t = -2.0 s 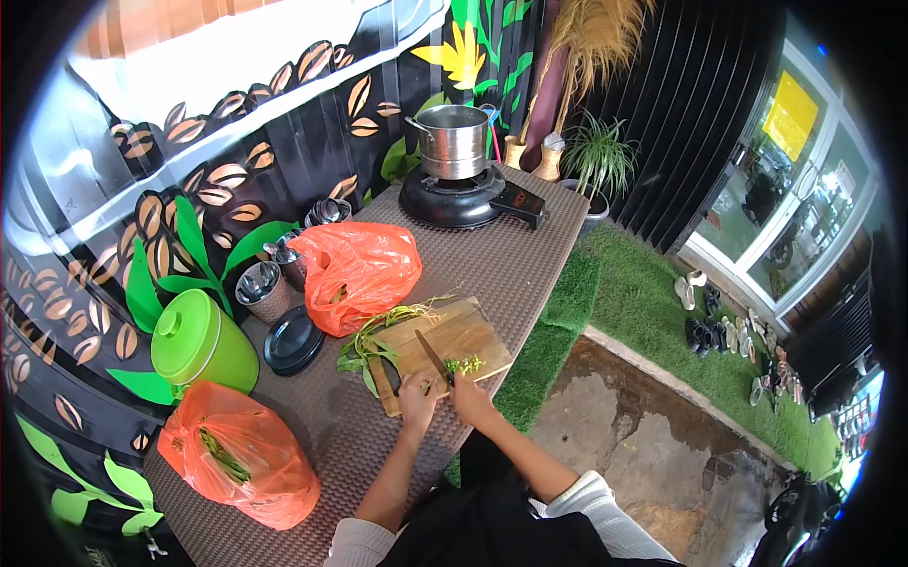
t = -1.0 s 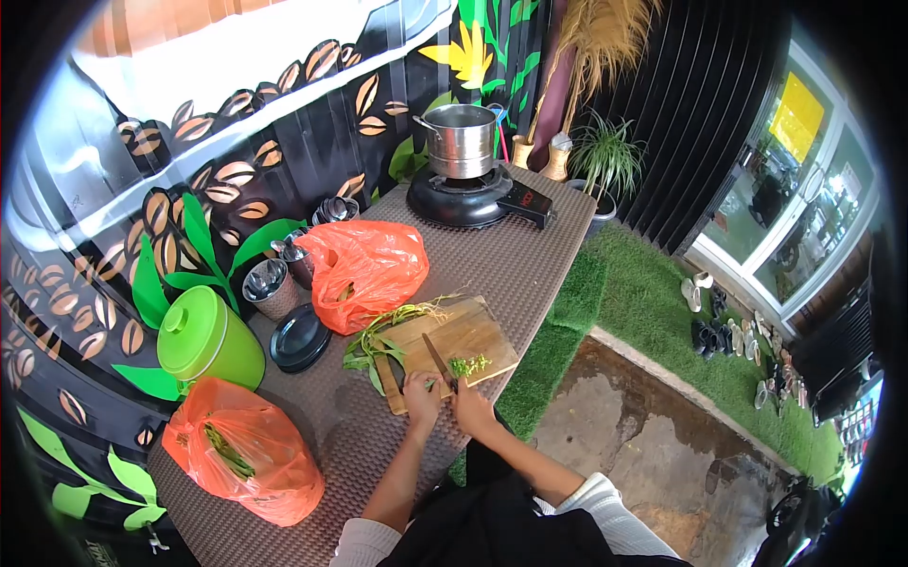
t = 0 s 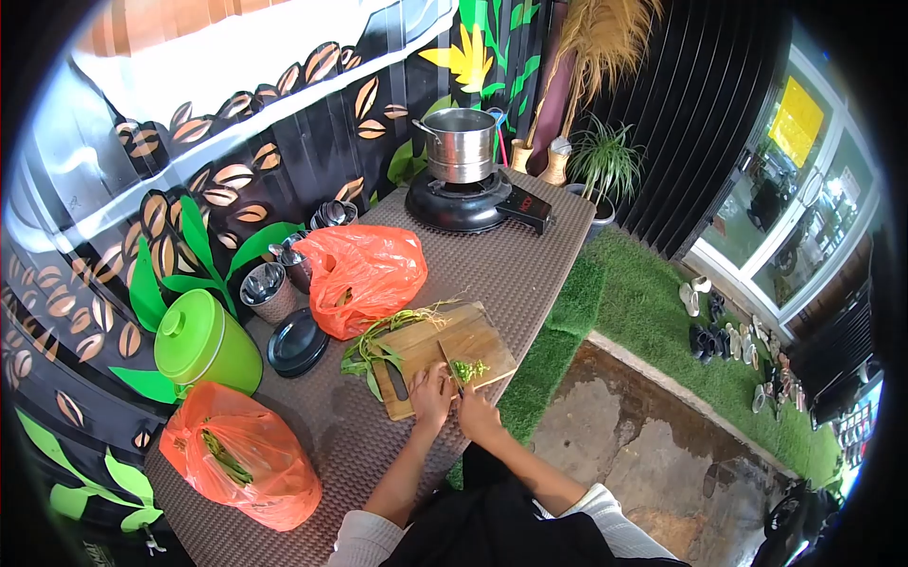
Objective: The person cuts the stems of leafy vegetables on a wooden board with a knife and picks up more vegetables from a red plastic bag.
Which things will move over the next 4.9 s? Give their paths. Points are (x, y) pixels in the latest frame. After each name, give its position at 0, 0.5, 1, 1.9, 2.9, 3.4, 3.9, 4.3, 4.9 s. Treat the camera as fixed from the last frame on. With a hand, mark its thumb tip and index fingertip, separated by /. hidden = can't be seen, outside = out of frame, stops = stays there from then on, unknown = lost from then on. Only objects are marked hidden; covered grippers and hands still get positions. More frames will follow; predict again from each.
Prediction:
kitchen knife with black handle: (453, 370) (448, 373) (442, 368) (440, 366) (438, 370) (438, 372) (436, 381) (435, 378) (430, 371)
left hand: (448, 376)/(445, 364) (442, 373)/(433, 366) (442, 378)/(438, 376) (438, 378)/(432, 371) (437, 381)/(430, 374) (435, 384)/(432, 379) stops
right hand: (457, 395)/(469, 391) (453, 396)/(464, 394) (448, 395)/(460, 391) (448, 389)/(458, 384) (443, 391)/(456, 388) (445, 396)/(458, 393) (443, 403)/(455, 400) (442, 402)/(455, 398) (439, 392)/(450, 388)

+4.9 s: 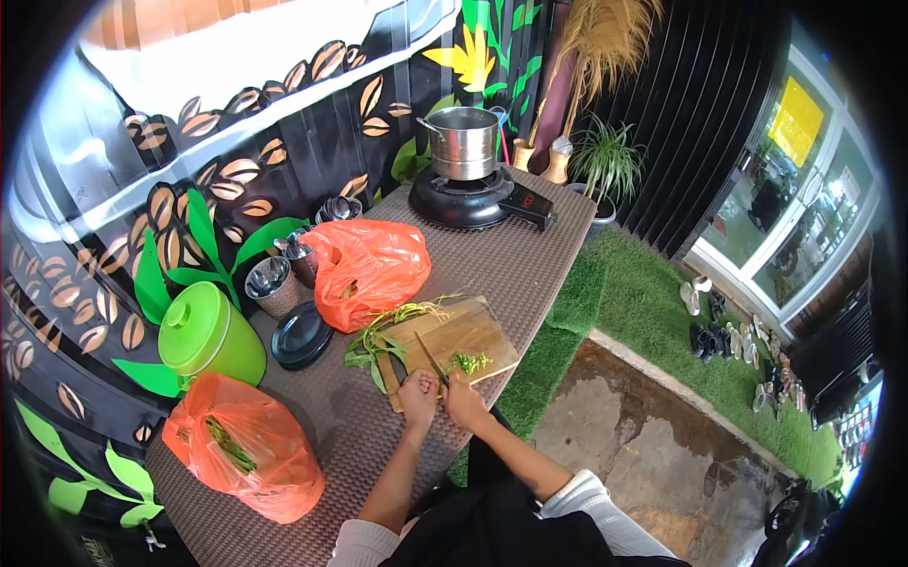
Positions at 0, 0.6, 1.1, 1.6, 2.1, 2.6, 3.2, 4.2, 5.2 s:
kitchen knife with black handle: (434, 363) (435, 370) (448, 360) (445, 357) (445, 358) (448, 356) stops
bunch of leafy greens with roots: (379, 333) (379, 333) (379, 333) (379, 333) (379, 333) (379, 333) (389, 320) (373, 314) (386, 296)
left hand: (433, 377)/(430, 374) (434, 380)/(432, 377) (440, 373)/(434, 368) (446, 369)/(439, 367) (445, 368)/(439, 367) (415, 327)/(416, 319) (378, 321)/(375, 313) (370, 312)/(367, 308) (404, 312)/(399, 305)
right hand: (442, 384)/(453, 380) (443, 393)/(456, 390) (457, 383)/(468, 379) (453, 382)/(465, 379) (455, 381)/(467, 378) (460, 385)/(470, 378) stops

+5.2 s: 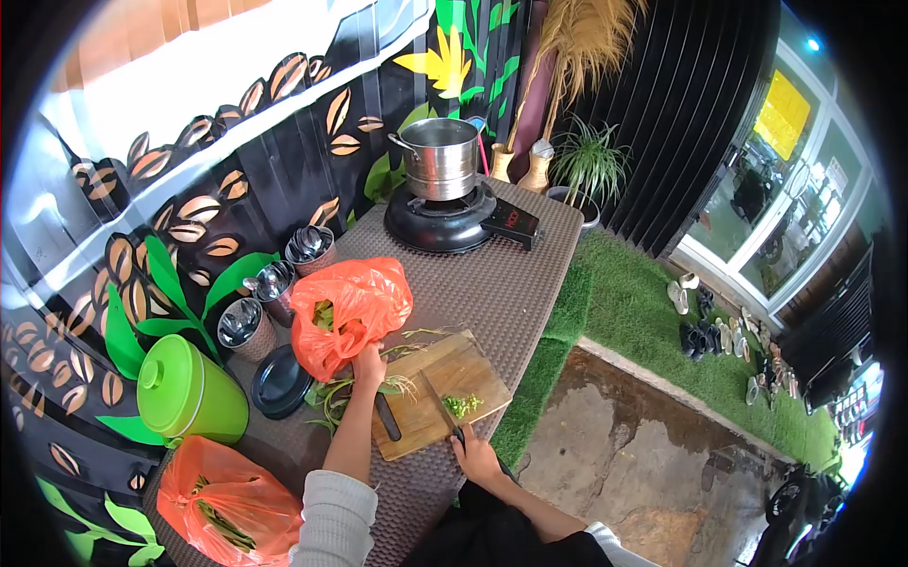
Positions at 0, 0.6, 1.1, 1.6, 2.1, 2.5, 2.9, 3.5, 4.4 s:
kitchen knife with black handle: (443, 405) (448, 396) (449, 396) (454, 385) (402, 419) (404, 413) (417, 392) (406, 308) (419, 372)
single leafy vegetable stalk: (389, 350) (394, 321) (369, 325) (403, 424) (426, 452) (431, 451) (427, 445) (409, 427) (408, 440)
left hand: (386, 352)/(380, 345) (394, 318)/(394, 312) (367, 306)/(364, 300) (390, 378)/(395, 373) (413, 394)/(417, 389) (414, 401)/(420, 396) (410, 400)/(417, 396) (397, 390)/(402, 385) (408, 401)/(410, 391)
right hand: (454, 435)/(464, 426) (460, 424)/(471, 412) (459, 427)/(468, 419) (471, 415)/(470, 410) (440, 438)/(443, 416) (436, 436)/(432, 405) (443, 422)/(444, 396) (429, 330)/(435, 321) (450, 397)/(451, 378)

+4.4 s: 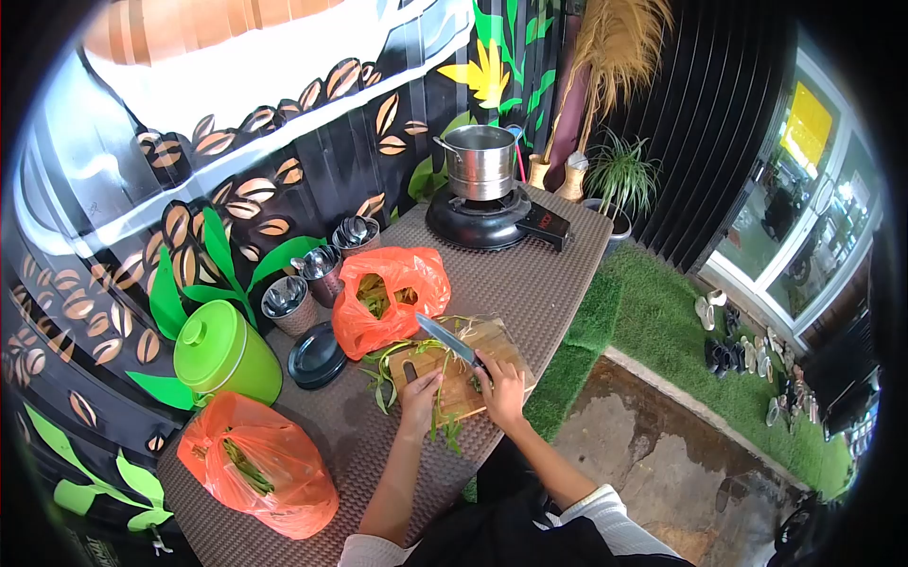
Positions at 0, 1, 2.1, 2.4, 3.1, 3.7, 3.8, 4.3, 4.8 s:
kitchen knife with black handle: (453, 343) (455, 394) (478, 370) (489, 378) (504, 376) (478, 385) (476, 377) (465, 401) (441, 394)
single leafy vegetable stalk: (438, 397) (428, 406) (444, 393) (421, 410) (421, 410) (436, 415) (443, 417) (456, 415) (465, 422)
left hand: (440, 372)/(442, 365) (438, 395)/(434, 393) (453, 383)/(451, 378) (458, 372)/(457, 371) (441, 356)/(440, 350) (439, 391)/(437, 386) (442, 384)/(441, 382) (435, 364)/(433, 365) (455, 366)/(452, 365)
right hand: (480, 368)/(482, 350) (476, 420)/(483, 414) (499, 395)/(502, 392) (506, 403)/(507, 398) (515, 405)/(519, 406) (496, 412)/(504, 413) (498, 406)/(501, 409) (492, 412)/(491, 392) (478, 416)/(486, 380)

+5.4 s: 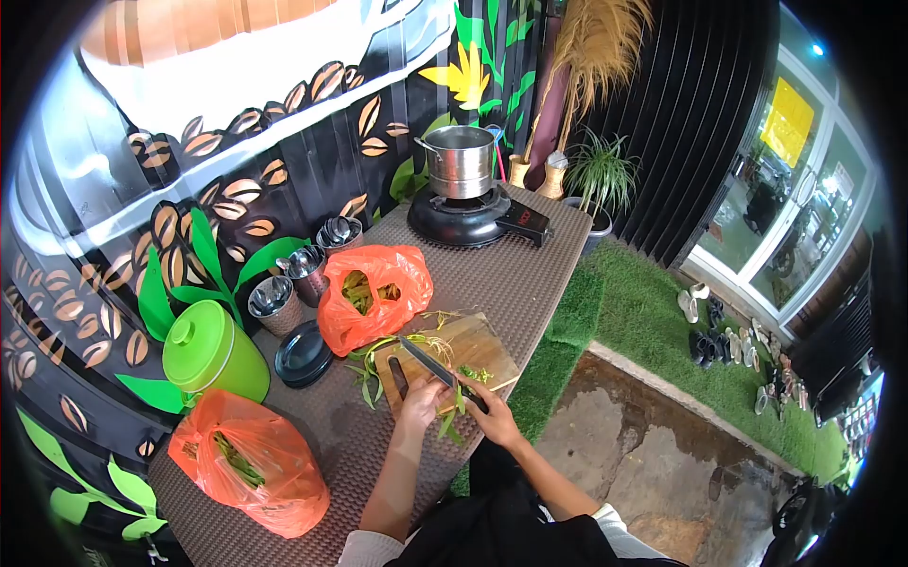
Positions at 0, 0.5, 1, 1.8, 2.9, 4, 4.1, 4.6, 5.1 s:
kitchen knife with black handle: (438, 370) (451, 357) (457, 369) (434, 380) (474, 343) (449, 375) (450, 376) (440, 367) (445, 359)
single leafy vegetable stalk: (454, 401) (431, 401) (432, 405) (446, 404) (424, 378) (436, 369) (436, 370) (433, 372) (416, 376)
left hand: (445, 373)/(446, 367) (424, 367)/(420, 368) (420, 366)/(409, 367) (442, 376)/(434, 364) (420, 369)/(416, 363) (440, 374)/(432, 360) (442, 374)/(434, 360) (439, 372)/(431, 363) (423, 374)/(412, 364)
right hand: (462, 400)/(461, 372) (465, 373)/(454, 380) (474, 388)/(472, 375) (459, 408)/(460, 390) (484, 368)/(483, 359) (469, 391)/(461, 371) (469, 391)/(459, 373) (465, 391)/(463, 376) (456, 371)/(457, 365)

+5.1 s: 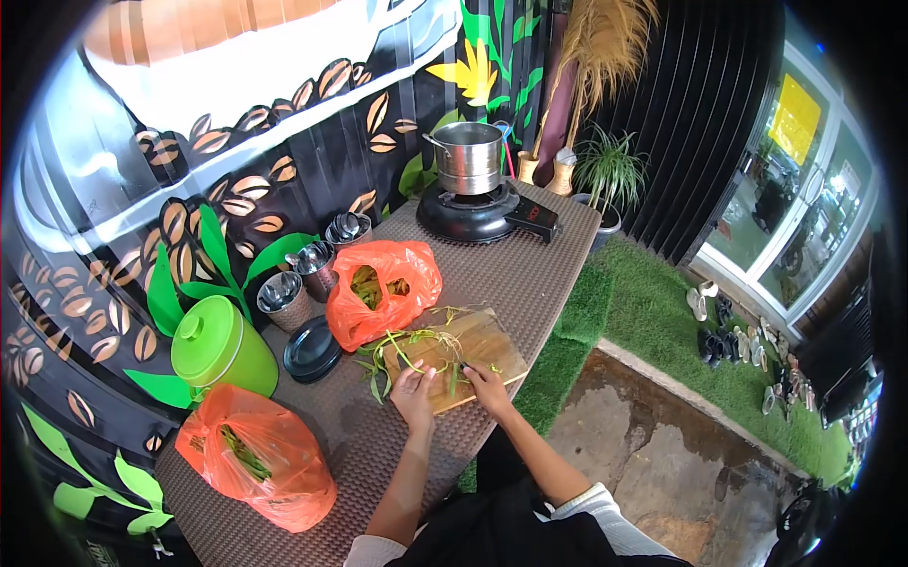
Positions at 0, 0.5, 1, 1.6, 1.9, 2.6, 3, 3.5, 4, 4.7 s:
kitchen knife with black handle: (454, 354) (454, 359) (456, 350) (450, 351) (459, 343) (449, 364) (449, 346) (476, 327) (467, 335) (470, 345)
single leafy vegetable stalk: (424, 370) (425, 371) (431, 372) (421, 373) (427, 375) (429, 371) (429, 379) (456, 380) (462, 375) (464, 378)
left hand: (431, 369)/(421, 359) (429, 368)/(419, 357) (437, 368)/(429, 357) (427, 369)/(416, 356) (422, 369)/(419, 359) (438, 371)/(433, 360) (427, 374)/(427, 368) (457, 386)/(457, 382) (466, 371)/(468, 364) (458, 371)/(464, 358)
right hand: (465, 366)/(466, 361) (469, 377)/(463, 364) (470, 376)/(463, 364) (470, 367)/(463, 378) (483, 368)/(470, 372) (465, 381)/(461, 367) (461, 375)/(468, 378) (459, 362)/(460, 366) (461, 381)/(462, 382) (497, 369)/(476, 365)

